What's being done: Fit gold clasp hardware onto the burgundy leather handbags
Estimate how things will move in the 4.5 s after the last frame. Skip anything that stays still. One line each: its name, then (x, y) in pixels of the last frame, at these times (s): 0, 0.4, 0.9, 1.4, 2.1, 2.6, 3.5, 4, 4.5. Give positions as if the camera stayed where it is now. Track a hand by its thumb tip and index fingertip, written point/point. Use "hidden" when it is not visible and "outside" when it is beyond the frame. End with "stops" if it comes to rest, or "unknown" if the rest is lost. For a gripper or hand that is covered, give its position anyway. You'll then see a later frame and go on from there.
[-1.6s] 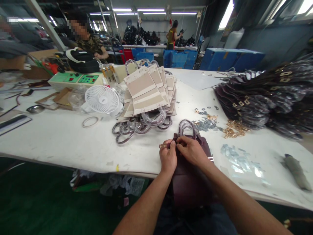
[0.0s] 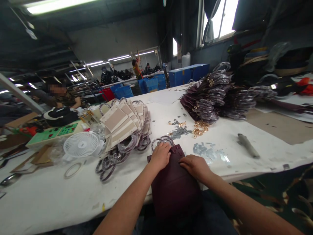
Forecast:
left hand: (170, 153)/(173, 147) (172, 150)/(172, 149) (174, 139)/(175, 141) (170, 156)/(167, 151) (170, 158)/(171, 156) (171, 158)/(171, 156) (171, 156)/(171, 157) (172, 156)/(171, 157) (170, 151)/(169, 151)
right hand: (182, 164)/(180, 163) (179, 158)/(177, 157) (167, 159)/(163, 158) (176, 149)/(175, 148) (177, 156)/(174, 153) (177, 157)/(176, 154) (177, 157)/(173, 156) (175, 156)/(175, 149) (174, 153)/(175, 149)

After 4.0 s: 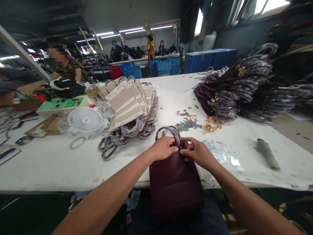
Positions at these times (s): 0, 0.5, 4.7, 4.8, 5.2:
burgundy leather handbag: (176, 179) (174, 174) (166, 162) (170, 168) (173, 181)
left hand: (178, 149)/(177, 150) (176, 143)/(174, 143) (155, 172)/(156, 167) (154, 171)/(156, 166) (155, 162)/(147, 151)

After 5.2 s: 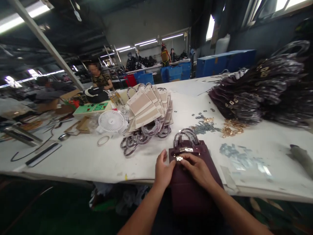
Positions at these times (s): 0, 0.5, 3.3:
burgundy leather handbag: (193, 179) (195, 176) (186, 174)
left hand: (174, 160)/(166, 149) (185, 153)/(182, 148) (169, 146)/(179, 148)
right hand: (181, 160)/(179, 158) (184, 160)/(181, 156) (180, 149)/(179, 148)

